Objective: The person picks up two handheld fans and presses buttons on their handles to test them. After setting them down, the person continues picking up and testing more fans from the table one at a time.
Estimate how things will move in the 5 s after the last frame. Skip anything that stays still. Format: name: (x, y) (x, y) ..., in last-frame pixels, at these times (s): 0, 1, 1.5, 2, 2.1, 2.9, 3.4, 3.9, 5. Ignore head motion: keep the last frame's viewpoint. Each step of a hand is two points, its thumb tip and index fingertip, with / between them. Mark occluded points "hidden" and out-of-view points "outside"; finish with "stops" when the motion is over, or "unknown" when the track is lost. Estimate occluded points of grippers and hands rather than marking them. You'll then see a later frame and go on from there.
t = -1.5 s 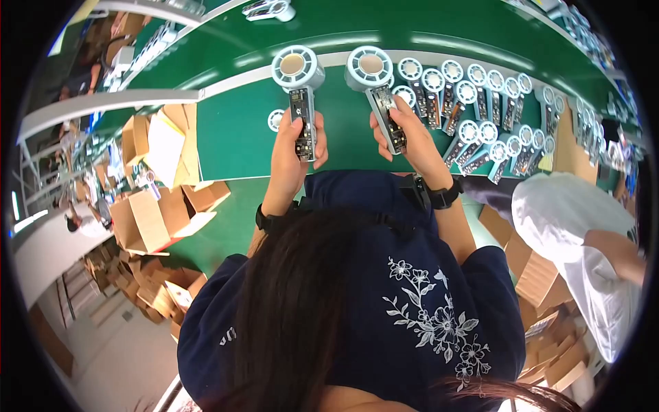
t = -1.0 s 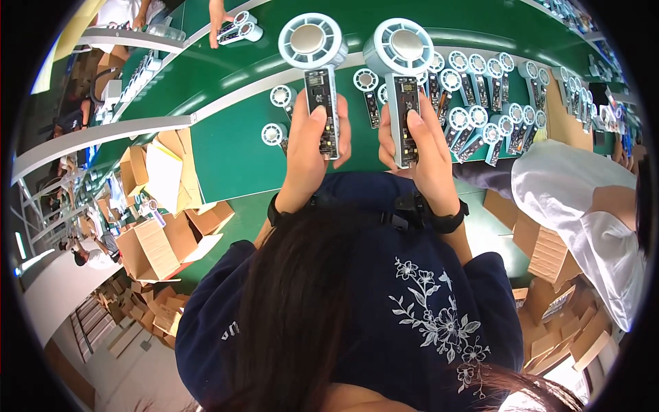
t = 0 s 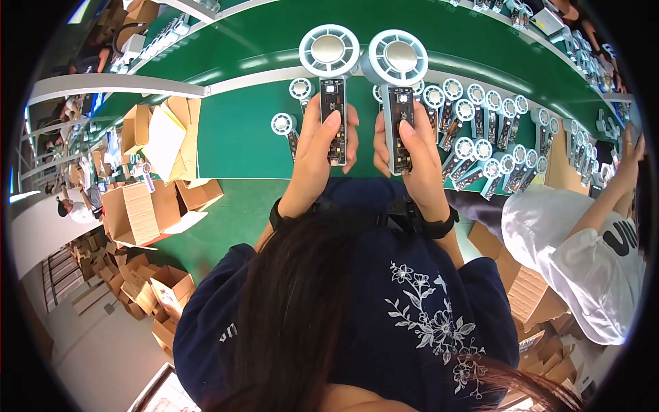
light blue handheld fan: (332, 87) (337, 89) (338, 86) (340, 87) (340, 87) (343, 89) (347, 82) (350, 81) (397, 79)
light blue handheld fan: (397, 96) (398, 96) (398, 93) (401, 90) (400, 90) (404, 100) (415, 95) (450, 103) (560, 129)

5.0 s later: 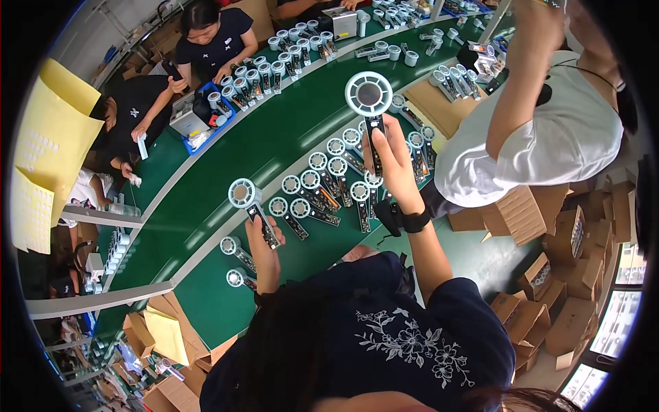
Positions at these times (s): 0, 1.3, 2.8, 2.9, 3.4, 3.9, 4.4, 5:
light blue handheld fan: (253, 210) (274, 227) stops
light blue handheld fan: (373, 119) (397, 124) hidden hidden hidden hidden hidden hidden
light blue handheld fan with loose circuit board: (243, 280) (243, 280) (239, 294) (236, 294) (211, 256) (222, 229) (223, 235) (218, 244)
light blue handheld fan: (238, 252) (238, 252) (249, 250) (247, 249) (258, 218) (281, 195) (281, 201) (273, 207)
left hand: (256, 218)/(263, 217) (279, 234)/(274, 239) (255, 291)/(254, 294) (248, 292)/(245, 297) (228, 263)/(221, 253) (239, 241)/(229, 227) (243, 244)/(230, 233) (240, 250)/(227, 240)
right hand: (377, 132)/(369, 120) (392, 130)/(398, 135) (252, 255)/(257, 258) (251, 250)/(255, 256) (268, 229)/(264, 234) (291, 215)/(276, 206) (291, 223)/(277, 211) (282, 228)/(269, 217)

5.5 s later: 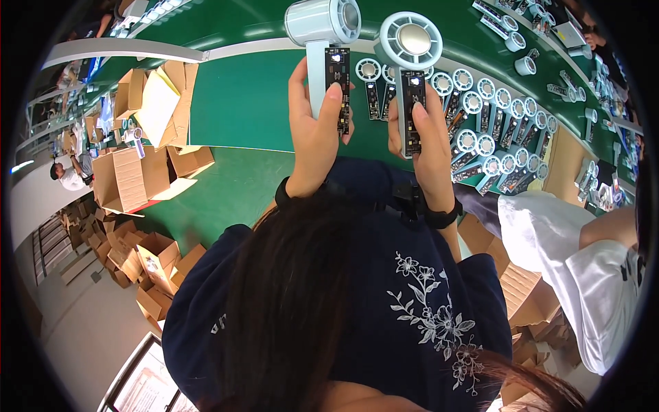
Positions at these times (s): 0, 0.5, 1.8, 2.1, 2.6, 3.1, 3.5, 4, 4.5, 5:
light blue handheld fan with loose circuit board: (327, 56) (324, 58) (337, 68) (329, 64) (335, 63) (328, 54) (324, 57) (331, 61) (330, 75) (336, 82)
light blue handheld fan: (412, 75) (401, 74) (410, 70) (406, 75) (420, 78) (422, 80) (428, 82) (424, 86) (487, 129) (560, 148)
left hand: (334, 84)/(321, 60) (330, 85)/(315, 62) (357, 94)/(353, 64) (340, 92)/(345, 63) (353, 78)/(356, 59) (337, 71)/(349, 56) (330, 73)/(347, 54) (337, 76)/(349, 61) (338, 86)/(330, 82) (337, 104)/(329, 79)
right hand: (413, 109)/(402, 82) (405, 101)/(390, 83) (406, 103)/(398, 77) (407, 98)/(398, 80) (420, 96)/(410, 84) (422, 97)/(418, 81) (428, 98)/(422, 82) (425, 102)/(422, 84) (479, 140)/(482, 137) (550, 149)/(551, 153)

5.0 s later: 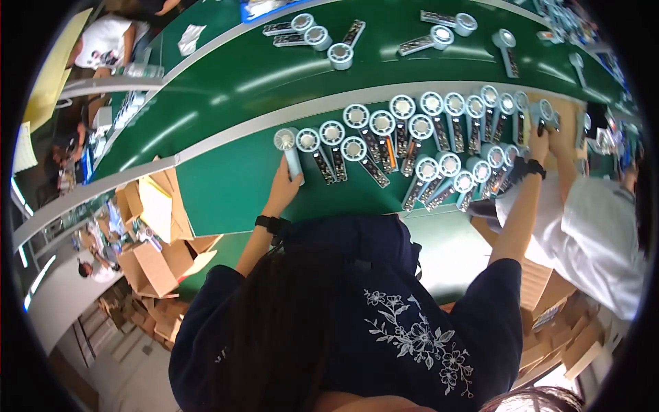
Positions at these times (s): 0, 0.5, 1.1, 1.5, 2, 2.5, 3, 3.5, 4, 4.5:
light blue handheld fan: (346, 47) (346, 47) (319, 51) (318, 65) (266, 71) (235, 144) (216, 207) (203, 218) (201, 203) (204, 218)
light blue handheld fan: (429, 40) (429, 40) (375, 28) (310, 26) (245, 32) (262, 162) (239, 262) (212, 276) (207, 244) (197, 271)
left hand: (299, 172)/(285, 150) (295, 84)/(290, 74) (332, 70)/(336, 58) (340, 84)/(324, 85) (293, 86)/(293, 92) (267, 141)/(278, 136) (258, 180)/(273, 169) (252, 190)/(256, 158) (249, 181)/(255, 153) (250, 192)/(256, 166)
right hand: (532, 122)/(536, 124) (524, 122)/(528, 122) (391, 50)/(394, 55) (367, 59)/(368, 62) (340, 74)/(333, 87) (329, 140)/(322, 144) (321, 181)/(311, 172) (312, 184)/(301, 176) (308, 173)/(298, 163) (305, 182)/(294, 175)

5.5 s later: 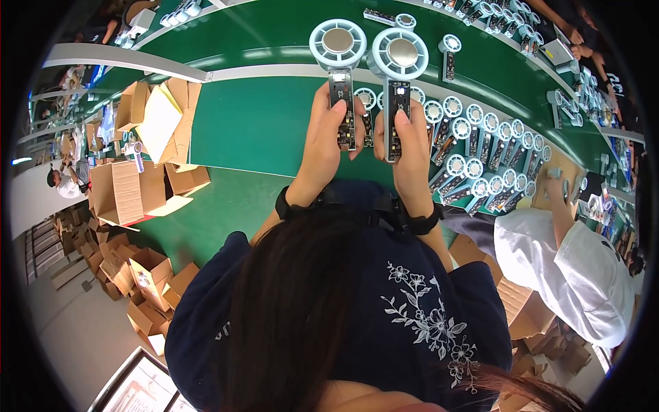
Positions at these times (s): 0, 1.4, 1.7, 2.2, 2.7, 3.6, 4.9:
light blue handheld fan: (340, 76) (292, 67) (286, 75) (304, 89) (311, 99) stops
light blue handheld fan: (398, 87) (444, 97) (470, 107) (492, 119) (526, 150) hidden hidden
light blue handheld fan: (449, 55) (449, 55) (449, 55) (449, 55) (449, 55) (421, 10) (377, 50)
light blue handheld fan: (555, 106) (555, 106) (555, 106) (555, 106) (555, 106) (555, 106) (433, 85)
left hand: (339, 101)/(348, 84) (290, 80)/(294, 79) (282, 83)/(285, 86) (300, 94)/(298, 96) (309, 104)/(307, 107) (353, 55)/(343, 55) (358, 79)/(367, 78)
right hand: (402, 113)/(387, 106) (444, 110)/(438, 107) (467, 121)/(462, 116) (488, 129)/(484, 125) (515, 152)/(512, 156) (524, 184)/(524, 181) (440, 102)/(424, 100)

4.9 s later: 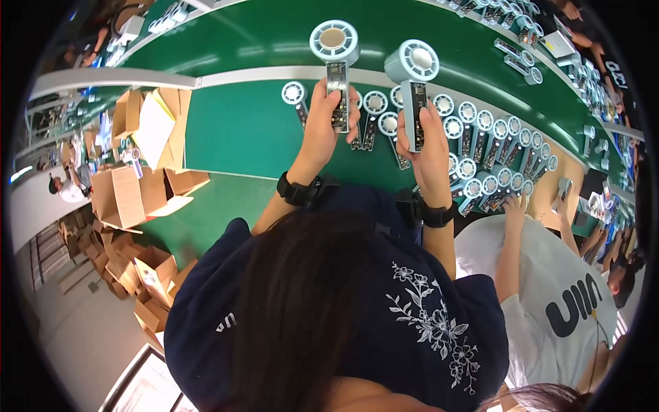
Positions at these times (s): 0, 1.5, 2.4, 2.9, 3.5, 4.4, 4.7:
light blue handheld fan: (336, 69) (313, 103) (317, 108) (313, 110) (317, 111) (289, 73) (262, 90)
light blue handheld fan: (415, 89) hidden (374, 107) (366, 111) (376, 115) (438, 85) (426, 94)
left hand: (333, 88)/(344, 85) (325, 114)/(333, 98) (325, 119)/(336, 104) (323, 121)/(332, 106) (328, 118)/(337, 105) (307, 82)/(304, 53) (293, 84)/(294, 63)

